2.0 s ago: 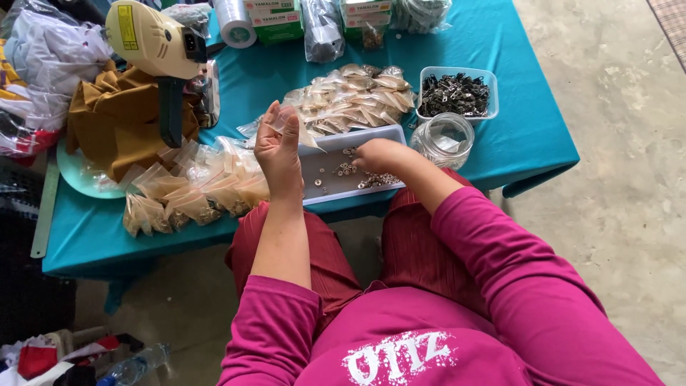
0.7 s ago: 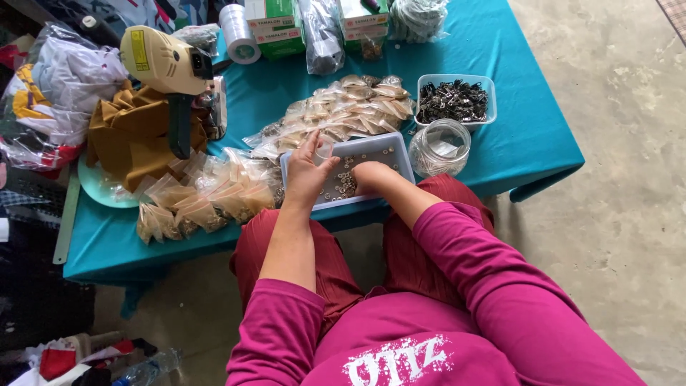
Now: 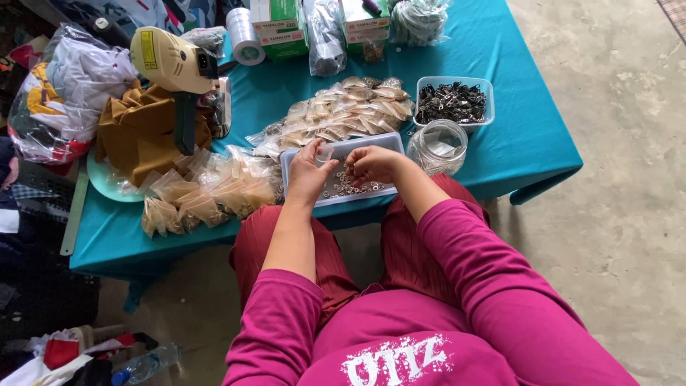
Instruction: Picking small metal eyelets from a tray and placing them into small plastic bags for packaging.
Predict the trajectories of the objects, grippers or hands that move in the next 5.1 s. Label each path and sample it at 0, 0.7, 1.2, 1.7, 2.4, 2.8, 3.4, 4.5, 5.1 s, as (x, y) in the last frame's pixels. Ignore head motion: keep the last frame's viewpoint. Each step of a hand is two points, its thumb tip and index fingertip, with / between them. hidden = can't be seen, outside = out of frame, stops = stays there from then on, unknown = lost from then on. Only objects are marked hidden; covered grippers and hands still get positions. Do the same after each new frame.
small clear plastic bag: (324, 157) (343, 161) (346, 161) (346, 160) (347, 159) (347, 160) (346, 160) (324, 146) (326, 146)
left hand: (337, 165)/(322, 141) (357, 171)/(348, 148) (358, 171)/(349, 149) (358, 170)/(351, 148) (358, 169)/(351, 148) (358, 169)/(351, 148) (358, 169)/(353, 147) (337, 151)/(322, 132) (340, 154)/(325, 134)
right hand: (354, 175)/(346, 166) (355, 154)/(347, 143) (354, 153)/(346, 145) (357, 153)/(344, 144) (355, 152)/(344, 146) (357, 152)/(344, 148) (354, 154)/(339, 151) (340, 192)/(335, 181) (347, 195)/(360, 178)

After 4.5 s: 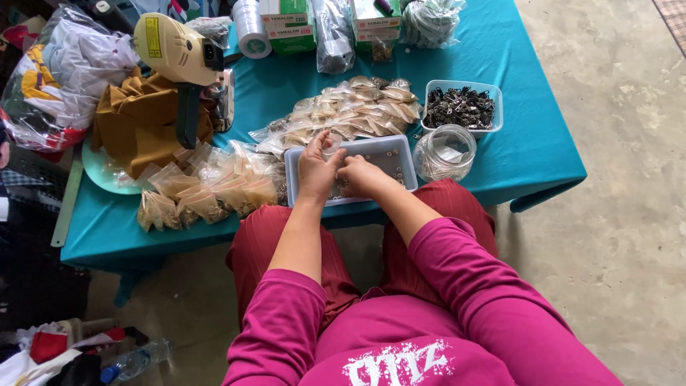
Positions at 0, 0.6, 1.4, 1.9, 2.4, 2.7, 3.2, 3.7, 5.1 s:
small clear plastic bag: (330, 145) (333, 144) (332, 151) (336, 153) (349, 158) stops
handful of small metal eyelets: (337, 191) (347, 185) (354, 177) (361, 163) (360, 149) hidden hidden hidden hidden
left hand: (344, 150)/(329, 131) (346, 153)/(332, 133) (344, 158)/(330, 137) (344, 162)/(331, 140) (356, 169)/(349, 147) (361, 168)/(354, 145) (359, 167)/(353, 145) (359, 167)/(352, 146) (360, 167)/(352, 156)
right hand: (343, 191)/(338, 180) (350, 195)/(364, 178) (354, 178)/(348, 175) (357, 151)/(355, 145) (363, 155)/(356, 142) (355, 155)/(344, 151) (356, 148)/(346, 147) (354, 148)/(344, 147) (356, 144)/(336, 146)

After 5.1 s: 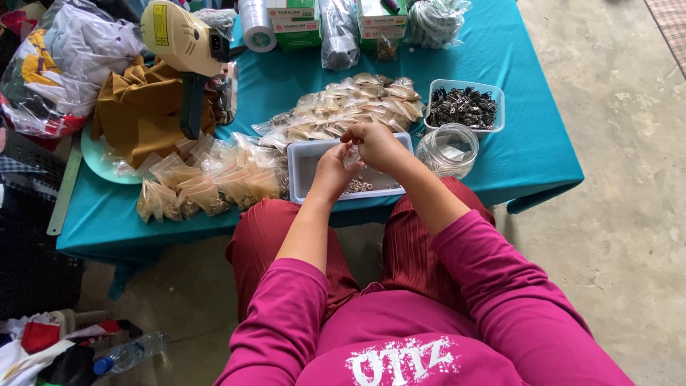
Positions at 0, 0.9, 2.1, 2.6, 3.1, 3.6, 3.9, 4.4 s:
small clear plastic bag: (352, 157) (335, 147) (350, 153) (349, 155) (356, 157) (363, 162) (360, 160) (364, 143)
handful of small metal eyelets: hidden hidden hidden hidden hidden (361, 169) (357, 168) (358, 153)
left hand: (363, 165)/(355, 155) (345, 152)/(333, 132) (358, 166)/(350, 142) (358, 167)/(350, 142) (364, 168)/(359, 138) (376, 181)/(378, 167) (369, 182)/(372, 167) (353, 181)/(348, 153)
right hand: (359, 142)/(340, 143) (348, 194)/(348, 185) (364, 149)/(358, 140) (363, 147)/(356, 139) (368, 162)/(363, 161) (366, 141)/(363, 139) (364, 150)/(361, 129) (376, 130)/(370, 125)

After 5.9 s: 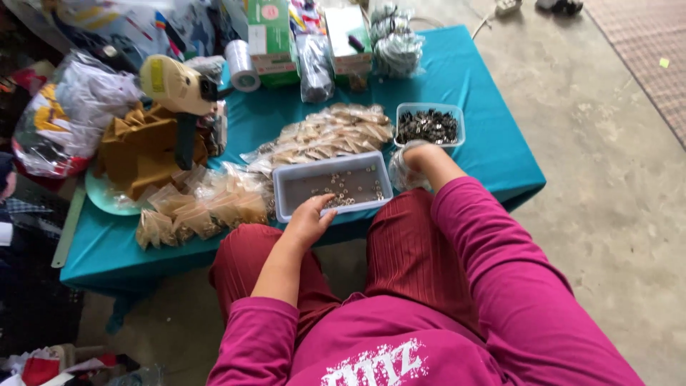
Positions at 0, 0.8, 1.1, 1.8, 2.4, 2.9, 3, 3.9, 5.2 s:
small clear plastic bag: hidden (420, 145) (350, 205) (356, 214) (349, 199) (352, 210) (352, 214) (352, 218) (344, 228)
left hand: (334, 212)/(334, 195) (343, 220)/(343, 201) (347, 208)/(350, 190) (346, 221)/(347, 220) (335, 205)/(336, 206) (354, 227)/(348, 187) (354, 233)/(352, 193) (364, 232)/(357, 201) (340, 205)/(350, 187)
right hand: (406, 182)/(405, 165) (427, 139)/(424, 138) (362, 195)/(359, 195) (373, 194)/(370, 201) (376, 193)/(371, 192) (355, 208)/(360, 211) (350, 215)/(355, 217) (350, 207)/(356, 217) (353, 210)/(353, 209)

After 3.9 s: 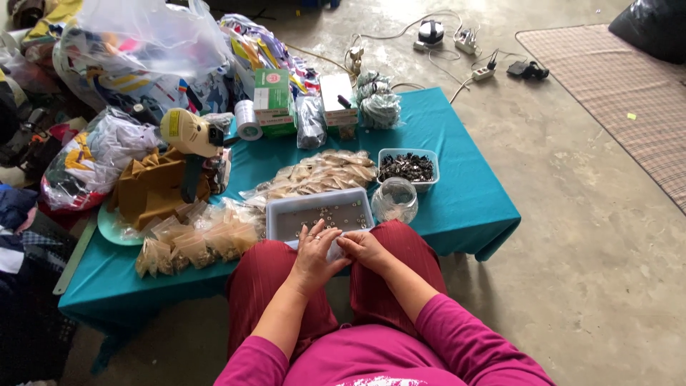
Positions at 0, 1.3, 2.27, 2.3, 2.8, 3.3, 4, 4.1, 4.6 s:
small clear plastic bag: (337, 249) (325, 252) (328, 247) (328, 248) (336, 254) (332, 271) (336, 285) stops
left hand: (348, 261)/(341, 232) (322, 231)/(333, 217) (332, 236)/(329, 237) (333, 236)/(330, 237) (338, 241)/(341, 240) (345, 249)/(351, 246) (350, 279)/(362, 260) (348, 277)/(361, 262) (349, 286)/(359, 272)
right hand: (335, 238)/(341, 248) (332, 235)/(332, 233) (344, 230)/(338, 221) (343, 232)/(337, 224) (345, 248)/(341, 243) (346, 259)/(339, 254) (344, 276)/(338, 282) (344, 275)/(339, 280) (342, 253)/(340, 287)

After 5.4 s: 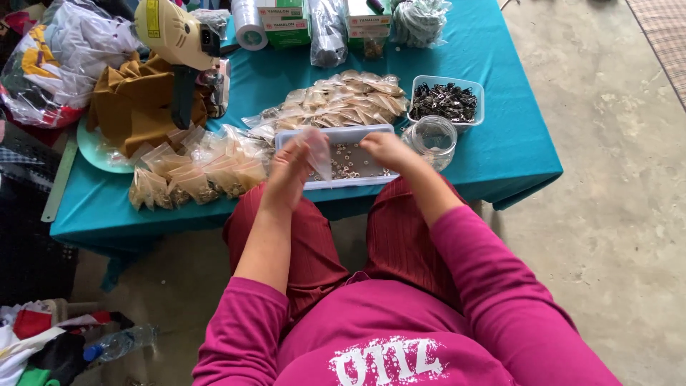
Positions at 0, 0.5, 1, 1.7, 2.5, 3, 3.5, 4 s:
small clear plastic bag: (316, 152) (291, 133) (300, 131) (300, 135) (315, 145) (321, 145) stops
left hand: (306, 146)/(313, 131) (279, 121)/(282, 112) (289, 120)/(291, 109) (294, 123)/(294, 111) (319, 135)/(314, 121) (326, 136)/(320, 120) (329, 138)/(322, 121) (332, 139)/(324, 122)
right hand: (361, 144)/(359, 143) (339, 167)/(347, 172) (308, 169)/(314, 182) (363, 145)/(367, 145) (331, 171)/(332, 166) (340, 181)/(344, 175) (346, 182)/(343, 180) (346, 182)/(342, 180)

